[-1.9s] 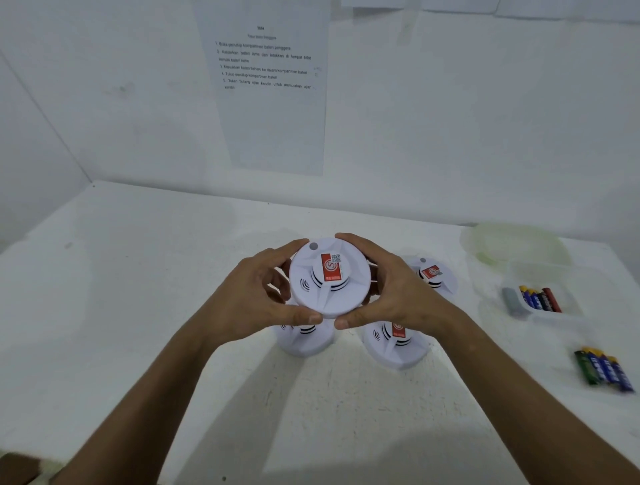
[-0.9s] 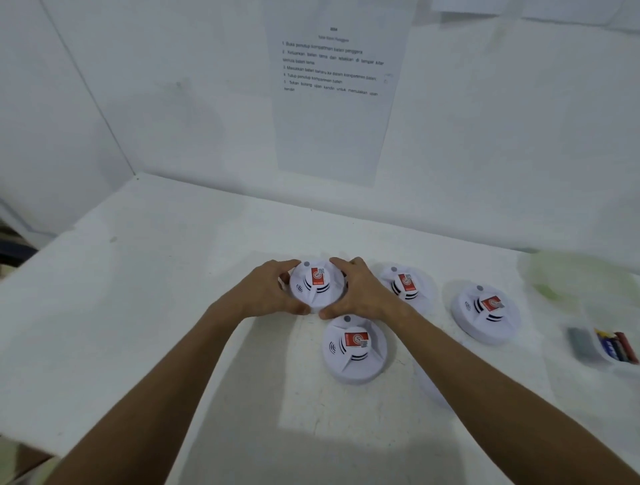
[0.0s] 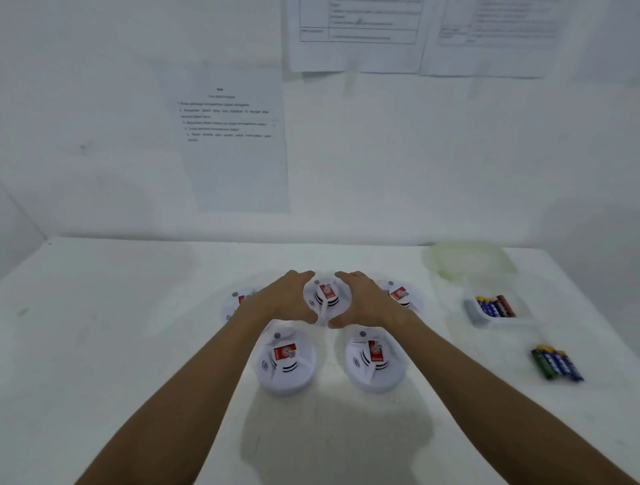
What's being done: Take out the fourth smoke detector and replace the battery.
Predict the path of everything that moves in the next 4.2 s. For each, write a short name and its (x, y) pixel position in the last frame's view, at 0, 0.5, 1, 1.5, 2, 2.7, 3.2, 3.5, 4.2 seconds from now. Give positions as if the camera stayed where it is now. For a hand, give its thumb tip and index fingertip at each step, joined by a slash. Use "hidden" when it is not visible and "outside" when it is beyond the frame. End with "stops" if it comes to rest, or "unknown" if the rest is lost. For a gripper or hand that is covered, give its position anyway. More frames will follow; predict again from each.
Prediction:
white round smoke detector: (327, 297) (346, 291) (466, 294) (544, 312) (573, 334) (566, 350) (560, 340) (572, 338) (588, 364)
white mounting plate cover: hidden hidden (458, 293) (546, 307) (583, 333) (575, 348) (565, 337) (508, 326) (518, 384)
dark blue battery with red end: hidden hidden hidden hidden hidden hidden hidden (555, 335) (568, 362)
black and red Eveready battery: hidden hidden hidden hidden hidden hidden hidden (566, 336) (582, 363)
left hand: (315, 317)/(321, 278) (338, 317)/(337, 269) (448, 307)/(447, 258) (546, 336)/(529, 282) (591, 362)/(563, 309) (597, 373)/(555, 328) (578, 369)/(530, 314) (526, 359)/(478, 320) (567, 385)/(527, 330)
right hand: (333, 323)/(336, 301) (348, 324)/(350, 256) (470, 333)/(457, 264) (560, 356)/(533, 277) (585, 386)/(559, 301) (580, 400)/(552, 316) (567, 386)/(559, 309) (584, 387)/(571, 309) (616, 422)/(576, 333)

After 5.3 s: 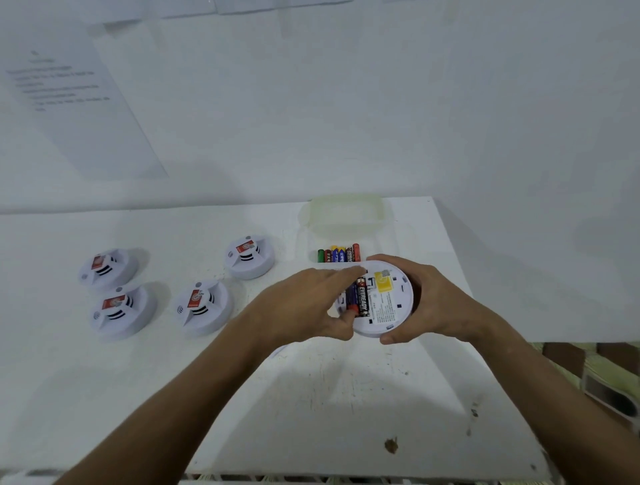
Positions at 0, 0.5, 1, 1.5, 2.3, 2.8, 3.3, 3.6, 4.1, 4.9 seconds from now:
white round smoke detector: (377, 298) (420, 274) (434, 256) (425, 258) (416, 262) (405, 256) (428, 251) (430, 259) (427, 263) (441, 303)
dark blue battery with red end: (353, 298) (398, 268) (371, 236) (381, 252) stops
black and red Eveready battery: (363, 297) (408, 271) (424, 250) (415, 252) (406, 253) (393, 244) (383, 216) (366, 246) (367, 253) (367, 253)
left hand: (353, 309)/(366, 261) (402, 282)/(394, 267) (366, 225)/(362, 219) (359, 241)/(358, 247) (404, 265)/(407, 241) (399, 261)/(391, 237) (382, 216)/(374, 204) (367, 237)/(363, 231) (368, 236)/(358, 229) (373, 299)/(364, 279)
right hand: (382, 340)/(363, 267) (423, 317)/(409, 250) (431, 297)/(433, 234) (422, 296)/(421, 237) (415, 307)/(408, 232) (403, 298)/(396, 228) (427, 290)/(424, 227) (427, 297)/(428, 237) (425, 301)/(423, 238) (441, 352)/(437, 276)

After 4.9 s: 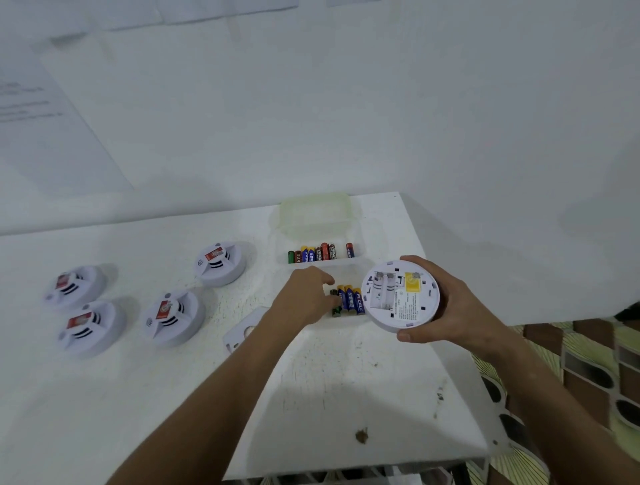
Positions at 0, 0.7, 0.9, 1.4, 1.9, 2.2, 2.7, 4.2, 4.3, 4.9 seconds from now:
white round smoke detector: (400, 294) (380, 299) (375, 297) (381, 293) (408, 287) (413, 294) (405, 295) (300, 303) (300, 301) (313, 296)
green battery: (336, 302) (354, 267) (358, 280) (367, 290) (396, 284) (401, 291) (393, 292) (289, 303) (288, 300) (302, 296)
blue battery with yellow end: (343, 299) (343, 299) (343, 299) (343, 299) (343, 299) (341, 299) (335, 278) (276, 304) (276, 302) (290, 300)
left hand: (342, 296)/(333, 277) (358, 266)/(352, 251) (364, 279)/(360, 261) (367, 326)/(368, 266) (343, 281)/(340, 269) (346, 300)/(340, 284) (341, 287)/(339, 270) (285, 313)/(265, 282) (270, 297)/(256, 282) (265, 346)/(234, 329)
right hand: (402, 341)/(395, 269) (383, 347)/(372, 273) (375, 344)/(365, 268) (383, 335)/(371, 265) (413, 331)/(402, 261) (417, 339)/(407, 268) (407, 340)/(398, 270) (313, 349)/(289, 276) (312, 347)/(289, 274) (329, 342)/(301, 272)

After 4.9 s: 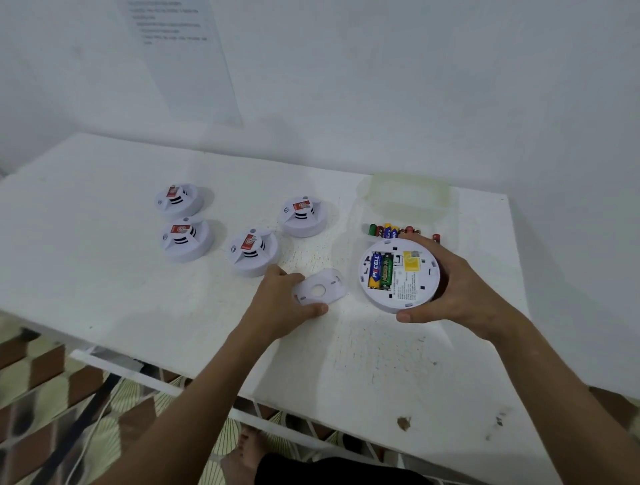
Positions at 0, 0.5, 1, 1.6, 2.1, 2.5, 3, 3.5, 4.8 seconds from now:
white round smoke detector: (399, 274) (340, 264) (259, 240) (218, 230) (200, 229) (184, 226) (175, 230) (187, 228) (193, 218)
white mounting plate cover: (319, 290) (266, 239) (223, 226) (186, 215) (162, 213) (141, 212) (132, 215) (147, 212) hidden
green battery: (387, 271) (326, 262) (251, 235) (212, 225) (195, 223) (178, 222) (169, 226) (181, 224) hidden
blue battery with yellow end: (375, 270) (315, 262) hidden hidden hidden hidden hidden hidden hidden
left hand: (329, 305)/(303, 280) (290, 263)/(263, 232) (243, 260)/(252, 212) (197, 246)/(215, 207) (177, 245)/(200, 206) (174, 243)/(182, 205) (150, 246)/(183, 204) (164, 246)/(189, 205) (163, 243)/(184, 191)
right hand: (403, 324)/(392, 247) (343, 315)/(332, 237) (259, 283)/(255, 209) (216, 267)/(219, 203) (196, 266)/(205, 203) (181, 265)/(185, 201) (176, 268)/(181, 202) (190, 269)/(189, 201) (193, 257)/(213, 193)

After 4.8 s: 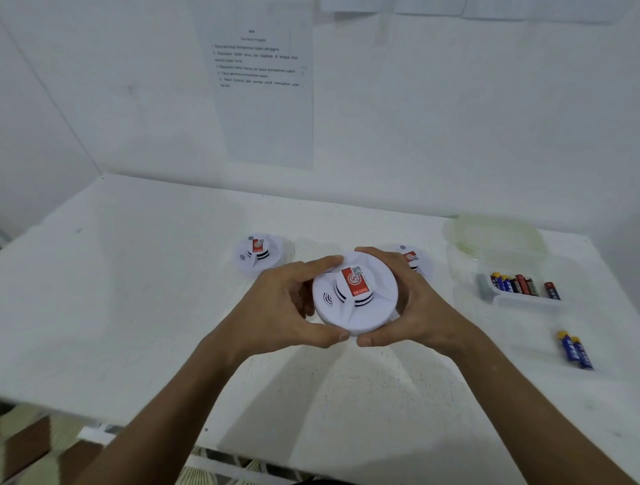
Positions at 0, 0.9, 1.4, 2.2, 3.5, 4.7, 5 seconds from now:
left hand: (344, 330)/(342, 261) (339, 324)/(340, 258) (345, 320)/(344, 254) stops

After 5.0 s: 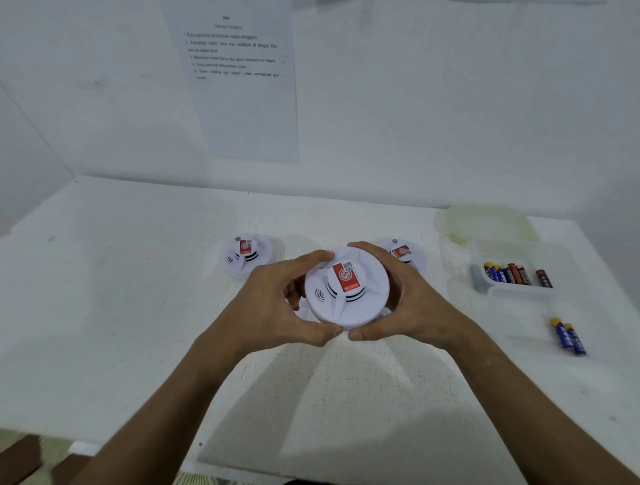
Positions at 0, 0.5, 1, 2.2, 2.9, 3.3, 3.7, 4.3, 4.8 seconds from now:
white round smoke detector: (347, 287) (345, 286) (344, 286) (345, 280) (344, 279) (340, 277) (337, 274) (319, 243) (319, 249)
left hand: (339, 326)/(336, 260) (337, 326)/(338, 259) (336, 328)/(335, 261) (341, 312)/(343, 255) (341, 310)/(343, 247) (337, 308)/(338, 248) (332, 303)/(334, 245) (316, 269)/(315, 225) (314, 273)/(310, 248)
right hand: (353, 333)/(346, 256) (352, 332)/(345, 254) (351, 332)/(343, 253) (350, 327)/(347, 251) (345, 325)/(347, 246) (342, 326)/(345, 248) (339, 320)/(343, 244) (322, 281)/(324, 220) (321, 281)/(327, 235)

